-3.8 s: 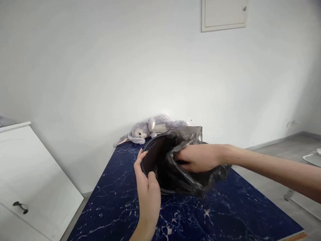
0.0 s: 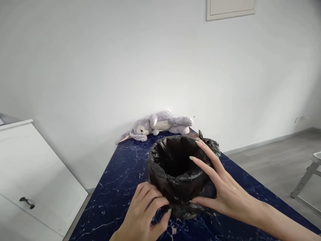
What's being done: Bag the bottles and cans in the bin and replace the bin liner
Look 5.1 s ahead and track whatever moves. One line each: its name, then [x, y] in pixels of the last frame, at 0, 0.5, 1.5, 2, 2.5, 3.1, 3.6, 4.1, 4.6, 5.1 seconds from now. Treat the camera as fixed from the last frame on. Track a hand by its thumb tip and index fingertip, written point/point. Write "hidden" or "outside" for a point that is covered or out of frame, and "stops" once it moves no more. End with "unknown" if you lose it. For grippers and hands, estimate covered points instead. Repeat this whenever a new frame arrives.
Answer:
small grey-brown waste bin: [181, 186] [181, 186] hidden [232, 166] stops
black bin liner: [183, 175] [184, 175] hidden [239, 157] stops
thin black rubbish bag: [212, 146] [212, 146] [212, 146] [212, 146] [212, 146] [212, 146] [176, 145] [172, 145] [169, 146] [162, 149]
left hand: [163, 207]/[171, 207] [145, 213]/[149, 203] [145, 213]/[148, 211] [146, 203]/[150, 199] [139, 181]/[139, 177] stops
right hand: [194, 192]/[191, 159] [200, 181]/[194, 171] unknown

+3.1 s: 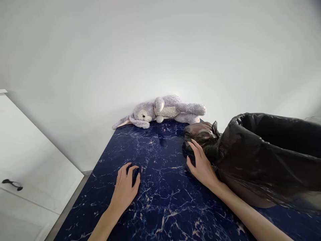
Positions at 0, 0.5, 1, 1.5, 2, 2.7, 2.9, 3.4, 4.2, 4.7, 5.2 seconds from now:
thin black rubbish bag: [202, 137] [199, 137] [194, 137] [188, 138] [181, 141] [176, 151] [176, 155] [167, 163] [170, 166] [164, 165] [167, 164]
left hand: [139, 174]/[138, 169] [138, 174]/[138, 168] [139, 173]/[138, 168] [139, 173]/[138, 168] [139, 174]/[139, 169] [166, 175]/[168, 163] [167, 175]/[167, 163] [143, 170]/[146, 166] [141, 186]/[146, 190] [136, 175]/[135, 187] [163, 194]/[168, 187]
right hand: [190, 156]/[189, 142] [200, 150]/[208, 137] [198, 151]/[201, 140] [188, 156]/[189, 145] [188, 154]/[186, 143] [177, 170]/[171, 164] [178, 169]/[174, 163] [195, 155]/[188, 155] [173, 187]/[169, 184] [180, 172]/[180, 167] [177, 184]/[169, 180]

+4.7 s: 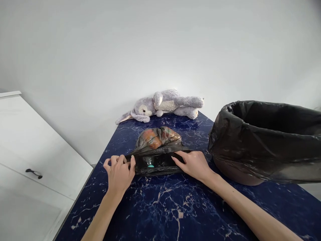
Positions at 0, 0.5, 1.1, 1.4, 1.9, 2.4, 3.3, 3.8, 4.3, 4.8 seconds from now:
clear plastic bottle with teal cap: hidden hidden hidden [131, 153] [137, 148] [140, 139] [97, 156] [92, 154] stops
clear plastic bottle with teal cap: hidden [184, 150] [180, 151] [179, 151] [171, 152] [171, 150] [178, 152] [139, 162] [61, 187] [78, 174]
left hand: [135, 160]/[135, 171] [158, 174]/[163, 169] [137, 162]/[133, 155] [132, 158]/[128, 154] [136, 153]/[132, 149] [128, 136]/[122, 128] [92, 139]/[82, 135] [121, 179]/[116, 151] [81, 181]/[64, 177] [95, 173]/[75, 172]
right hand: [174, 157]/[175, 154] [170, 166]/[164, 163] [181, 156]/[180, 153] [181, 156]/[182, 154] [173, 157]/[169, 147] [173, 160]/[167, 151] [160, 141]/[166, 135] [104, 145]/[137, 144] [157, 182]/[154, 173] [166, 162]/[165, 155]

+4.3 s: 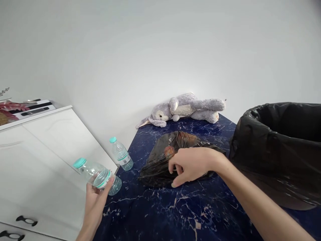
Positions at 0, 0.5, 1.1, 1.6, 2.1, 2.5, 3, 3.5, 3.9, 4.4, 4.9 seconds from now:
thin black rubbish bag: [176, 159] [176, 159] [176, 159] [176, 159] [176, 159] [175, 159] [178, 157] [175, 160] [175, 159] [173, 172] [167, 187]
clear plastic bottle with teal cap: [99, 177] [110, 168] stops
orange soda can: [173, 160] [173, 162] [171, 165] [128, 190] [104, 191] stops
orange soda can: hidden hidden hidden hidden hidden hidden hidden hidden hidden [164, 147] [155, 137]
left hand: [112, 175]/[100, 170] [121, 169]/[107, 166] [160, 192]/[163, 182] [132, 191]/[123, 179] [112, 185]/[98, 184] [111, 193]/[79, 193] [162, 166]/[161, 164] [153, 144]/[154, 148] [153, 142]/[154, 145] [149, 142]/[148, 148] [156, 152]/[157, 155]
right hand: [172, 183]/[170, 175] [182, 165]/[181, 158] [169, 167]/[173, 157] [169, 180]/[166, 163] [195, 164]/[184, 161] [191, 158]/[181, 151] [180, 161]/[176, 156] [173, 149]/[168, 144] [181, 148]/[182, 141] [165, 156]/[173, 147] [160, 150]/[161, 128]

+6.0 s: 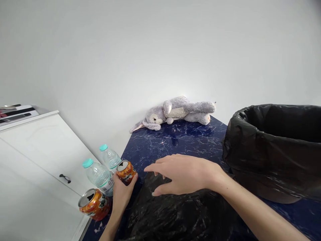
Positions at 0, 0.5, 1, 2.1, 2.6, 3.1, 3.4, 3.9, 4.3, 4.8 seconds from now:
thin black rubbish bag: [181, 210] [181, 210] [181, 210] [181, 210] [200, 214] [208, 211] [193, 208] [198, 212] [202, 211] [187, 211]
left hand: [137, 172]/[122, 170] [139, 190]/[122, 182] [143, 187]/[140, 178] [149, 209]/[148, 199] [145, 191]/[146, 187] [173, 232]/[170, 193] [138, 198]/[137, 185] [148, 197]/[149, 192] [177, 210]/[167, 193] [145, 179]/[141, 181]
right hand: [153, 195]/[144, 173] [158, 191]/[149, 173] [159, 189]/[151, 169] [170, 187]/[163, 168] outside outside/[214, 216] outside/[209, 219] outside/[204, 230] outside/[204, 226] outside/[211, 219]

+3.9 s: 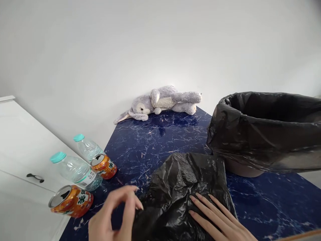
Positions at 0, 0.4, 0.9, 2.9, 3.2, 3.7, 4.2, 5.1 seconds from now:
thin black rubbish bag: [183, 197] [187, 196] [172, 198] [167, 186] [153, 186] [159, 182] [161, 180] [165, 179]
left hand: [132, 189]/[133, 184] [163, 198]/[153, 183] [129, 171]/[124, 173] [126, 216]/[126, 183] [126, 181]/[122, 168] [138, 184]/[143, 168] [124, 194]/[128, 175] [130, 182]/[118, 172]
right hand: outside/[188, 212] [199, 235]/[188, 208] [203, 229]/[195, 201] [188, 152]/[182, 154] [166, 176]/[157, 156] [160, 172]/[157, 160] [167, 166]/[160, 158] [149, 187]/[144, 173]

